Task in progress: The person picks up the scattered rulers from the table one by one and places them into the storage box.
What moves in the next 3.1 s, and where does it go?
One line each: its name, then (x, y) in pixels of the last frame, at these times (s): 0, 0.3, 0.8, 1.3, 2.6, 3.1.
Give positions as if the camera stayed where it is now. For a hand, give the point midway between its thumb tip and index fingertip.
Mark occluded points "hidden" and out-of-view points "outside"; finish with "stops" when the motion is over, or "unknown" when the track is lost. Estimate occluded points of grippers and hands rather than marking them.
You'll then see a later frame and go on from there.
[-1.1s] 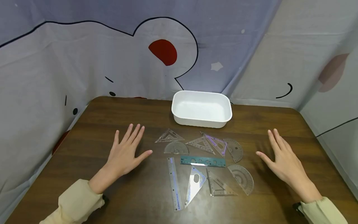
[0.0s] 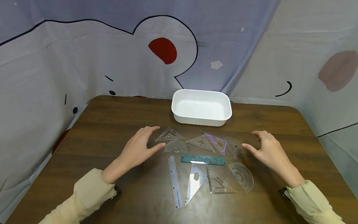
left hand: (161, 135) (172, 134) (195, 134) (213, 136) (225, 134) (227, 136)
right hand: (244, 139) (241, 138) (237, 137) (235, 138) (235, 143) (234, 145)

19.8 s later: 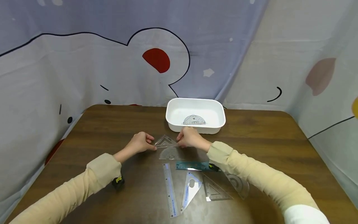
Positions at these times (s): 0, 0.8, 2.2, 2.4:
small clear isosceles set square: (166, 142) (165, 143) (165, 131) (170, 122)
left hand: (154, 143) (156, 145) (156, 132) (160, 125)
right hand: (176, 143) (173, 143) (176, 131) (179, 124)

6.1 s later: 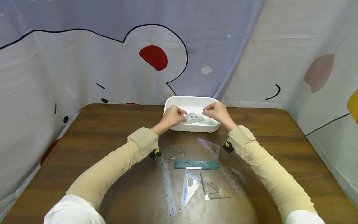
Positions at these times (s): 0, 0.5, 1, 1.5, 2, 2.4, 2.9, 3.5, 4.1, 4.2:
teal straight ruler: (197, 165) (197, 165) (197, 165) (197, 164) (196, 165) (196, 164) (197, 165) (199, 156) (199, 129) (198, 127)
left hand: (184, 117) (183, 123) (180, 147) (179, 160) (179, 163) (179, 162) (179, 163) (181, 151) (182, 123) (182, 119)
right hand: (201, 112) (204, 119) (206, 139) (211, 161) (211, 165) (211, 164) (211, 165) (214, 156) (215, 132) (214, 127)

